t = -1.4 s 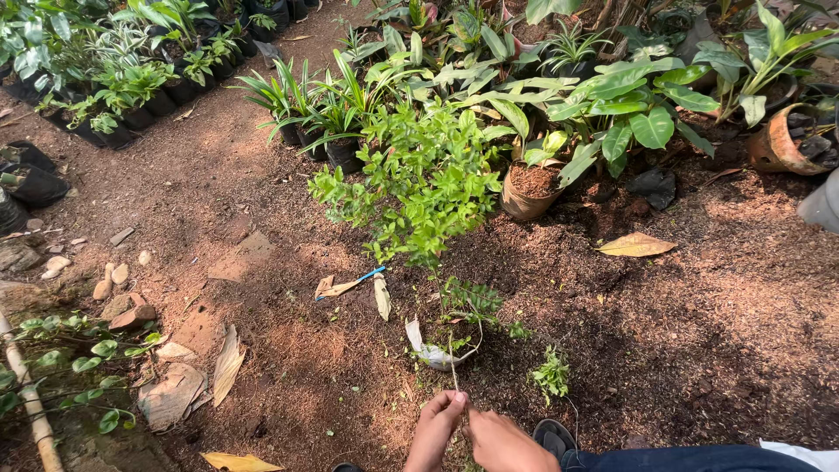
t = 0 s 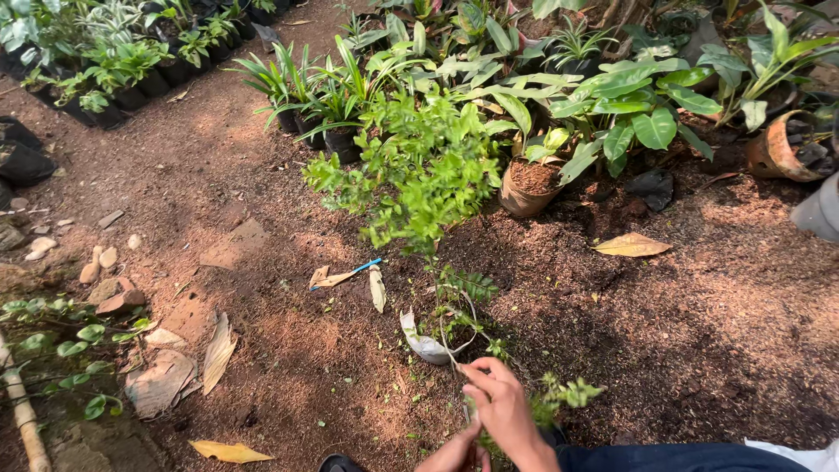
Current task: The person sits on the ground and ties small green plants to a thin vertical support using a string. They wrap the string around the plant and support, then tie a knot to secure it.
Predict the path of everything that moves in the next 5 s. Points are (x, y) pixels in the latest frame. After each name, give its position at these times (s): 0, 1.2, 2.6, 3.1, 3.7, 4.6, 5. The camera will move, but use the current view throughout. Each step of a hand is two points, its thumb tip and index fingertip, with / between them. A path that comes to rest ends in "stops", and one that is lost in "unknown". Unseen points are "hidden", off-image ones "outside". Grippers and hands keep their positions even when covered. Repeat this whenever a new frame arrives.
small leafy plant with thin branches: (452, 351) (456, 348) (461, 351) (447, 360) (436, 362) (448, 352) (445, 357)
left hand: (471, 410)/(474, 459) (476, 449)/(479, 457) (450, 444)/(441, 438) (448, 429)/(440, 417) (454, 448)/(438, 450) (449, 395)/(436, 365) (454, 405)/(457, 382)
right hand: (466, 387)/(460, 369) (472, 391)/(467, 383) (457, 396)/(452, 388) (442, 416)/(442, 398) (456, 374)/(454, 369) (454, 393)/(448, 374) (452, 399)/(446, 373)

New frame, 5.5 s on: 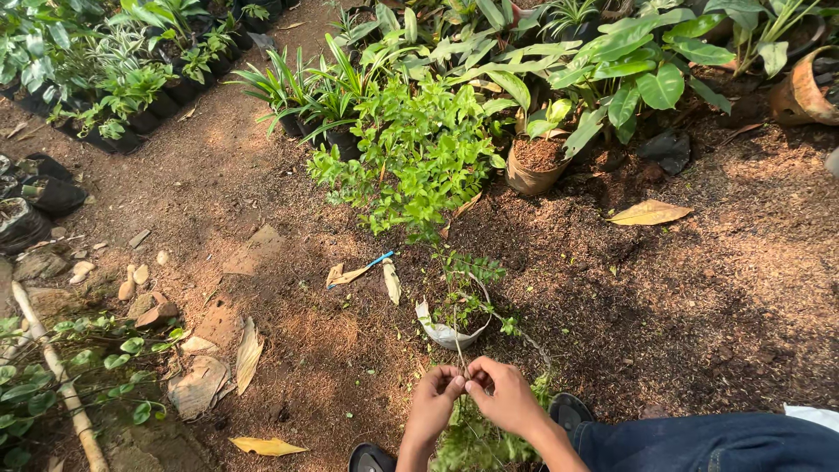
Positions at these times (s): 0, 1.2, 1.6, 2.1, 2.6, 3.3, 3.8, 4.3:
small leafy plant with thin branches: (459, 347) (462, 343) (464, 343) (463, 350) (464, 347) (473, 343) stops
left hand: (462, 377)/(462, 374) (457, 376)/(463, 367) (444, 376)/(452, 370) (461, 380)/(464, 376) (472, 402)/(466, 380) (443, 392)/(455, 360) (478, 371)/(481, 363) (481, 373)/(486, 364)
right hand: (469, 384)/(470, 378) (474, 379)/(472, 372) (476, 380)/(474, 374) (474, 384)/(474, 379) (476, 381)/(474, 372) (481, 373)/(481, 366) (482, 360)/(485, 357) (483, 362)/(477, 338)

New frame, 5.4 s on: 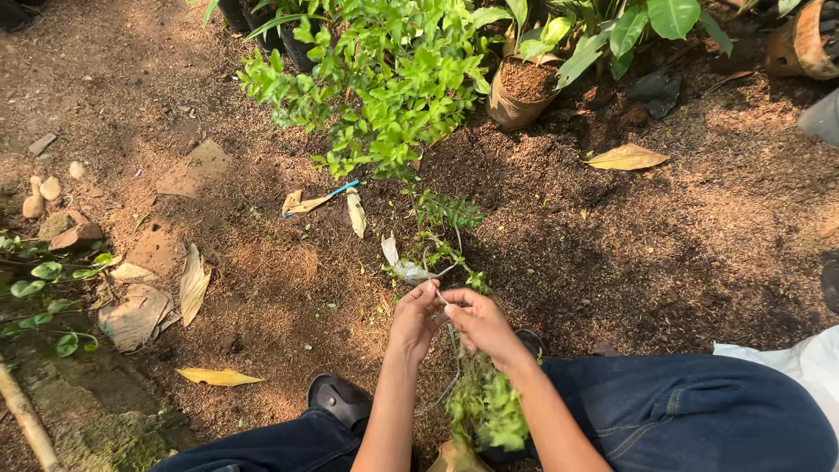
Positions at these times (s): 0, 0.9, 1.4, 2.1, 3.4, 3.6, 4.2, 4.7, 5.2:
small leafy plant with thin branches: (439, 278) (436, 295) (448, 278) (469, 271) (450, 284) (451, 290) (438, 289) (416, 291) (437, 294)
thin grey wire string: (452, 380) (436, 394) (436, 313) (448, 320) (450, 325) (447, 346) (473, 332) (473, 316) (464, 336)
left hand: (430, 283)/(437, 282) (426, 284)/(438, 285) (429, 342)/(424, 327) (435, 416)/(443, 398) (443, 328)/(445, 331) (443, 336)/(442, 337) (455, 321)/(452, 326) (431, 316)/(412, 330) (474, 336)/(451, 346)
right hand: (447, 309)/(440, 301) (453, 378)/(445, 357) (456, 322)/(450, 313) (500, 301)/(492, 290) (465, 336)/(451, 320) (462, 339)/(457, 328) (452, 347)/(464, 339) (534, 313)/(536, 300) (474, 332)/(468, 340)

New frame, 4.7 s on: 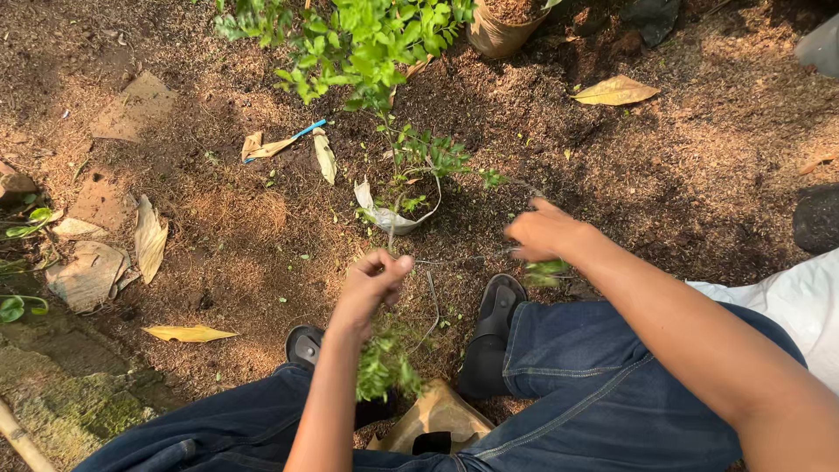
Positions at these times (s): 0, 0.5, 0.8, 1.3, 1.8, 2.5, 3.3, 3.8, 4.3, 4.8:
small leafy plant with thin branches: (392, 236) (414, 239) (416, 237) (419, 232) (418, 233) (418, 227) (419, 233) (422, 232) (417, 230) (413, 231)
thin grey wire string: (452, 261) (443, 282) (440, 262) (441, 253) (436, 260) (540, 341) (565, 352) (559, 358) (560, 348) (550, 353)
left hand: (409, 262)/(389, 277) (453, 281)/(429, 292) (414, 267)/(413, 262) (428, 263)/(432, 249) (428, 260)/(432, 255) (420, 256)/(430, 251) (427, 255)/(429, 256) (430, 256)/(436, 258) (429, 257)/(424, 251) (429, 258)/(424, 255)
right hand: (513, 257)/(515, 244) (454, 277)/(447, 285) (460, 260)/(446, 260) (463, 253)/(460, 264) (437, 264)/(428, 246) (441, 252)/(417, 235) (442, 253)/(436, 253) (433, 248)/(432, 246) (430, 251)/(420, 233) (434, 249)/(420, 241)

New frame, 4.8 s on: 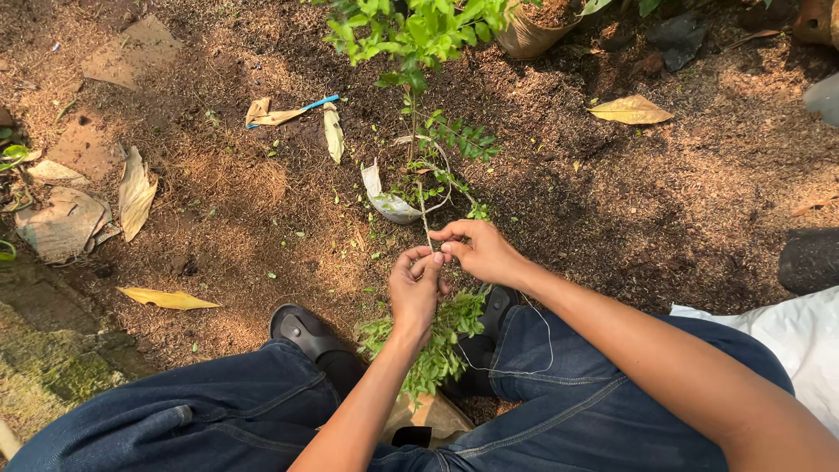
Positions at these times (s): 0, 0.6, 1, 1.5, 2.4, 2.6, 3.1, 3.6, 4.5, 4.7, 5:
small leafy plant with thin branches: (426, 226) (429, 226) (427, 222) (422, 226) (423, 225) (424, 227) (426, 223) (425, 215) (398, 211) stops
thin grey wire string: (549, 362) (567, 355) (559, 357) (556, 357) (559, 355) (563, 352) (540, 364) (522, 354) (437, 246) (438, 248) (505, 364)
left hand: (439, 255)/(433, 252) (435, 256)/(429, 246) (437, 258)/(427, 236) (424, 255)/(433, 247) (424, 254)/(428, 248) (424, 254)/(429, 248) (427, 255)/(429, 245) (429, 255)/(435, 243) (397, 241)/(405, 228) (390, 229)/(403, 233) (399, 231)/(408, 238)
right hand: (444, 246)/(431, 237) (450, 246)/(440, 235) (449, 248)/(432, 234) (454, 251)/(430, 243) (444, 252)/(429, 243) (451, 255)/(430, 242) (434, 252)/(420, 254) (442, 239)/(419, 233) (470, 260)/(447, 246) (481, 265)/(460, 255) (477, 266)/(451, 281)

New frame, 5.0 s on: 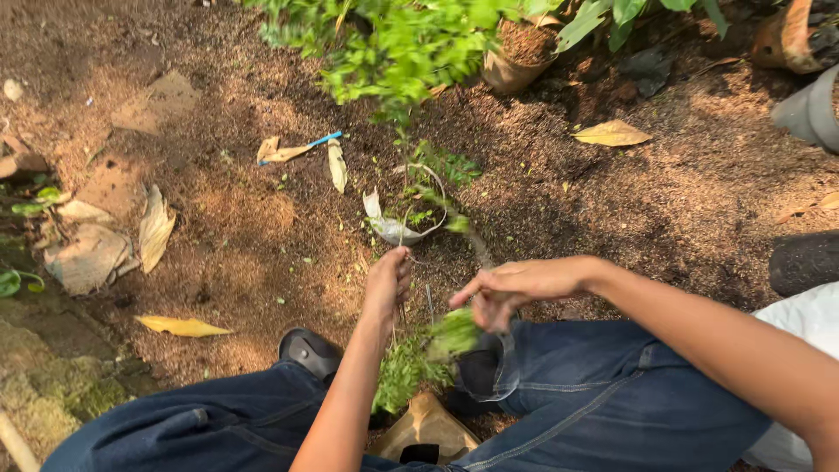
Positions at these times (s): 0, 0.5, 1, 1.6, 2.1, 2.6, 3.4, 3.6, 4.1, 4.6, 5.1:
small leafy plant with thin branches: (402, 233) (396, 239) (378, 241) (389, 243) (391, 241) (384, 238) (388, 234) (389, 235) (389, 234) (388, 234) (398, 233)
thin grey wire string: (505, 374) (445, 270) (469, 231) (447, 227) (458, 232) (428, 300) (430, 290) (429, 289) (431, 285) (443, 279) (427, 294)
left hand: (400, 250)/(408, 256) (390, 258)/(394, 265) (364, 261)/(368, 269) (379, 264)/(382, 273) (386, 260)/(388, 268) (377, 256)/(380, 263) (381, 255)/(386, 263) (382, 255)/(386, 263) (382, 253)/(386, 263) (382, 254)/(385, 262) (396, 253)/(404, 261)
right hand: (472, 278)/(449, 294) (566, 229)/(551, 216) (559, 210)/(565, 181) (569, 213)/(568, 197) (555, 195)/(548, 169) (528, 327)/(520, 349) (540, 317)/(510, 328) (543, 316)/(512, 325) (548, 302)/(513, 319) (553, 295)/(527, 314) (510, 299)/(482, 266)

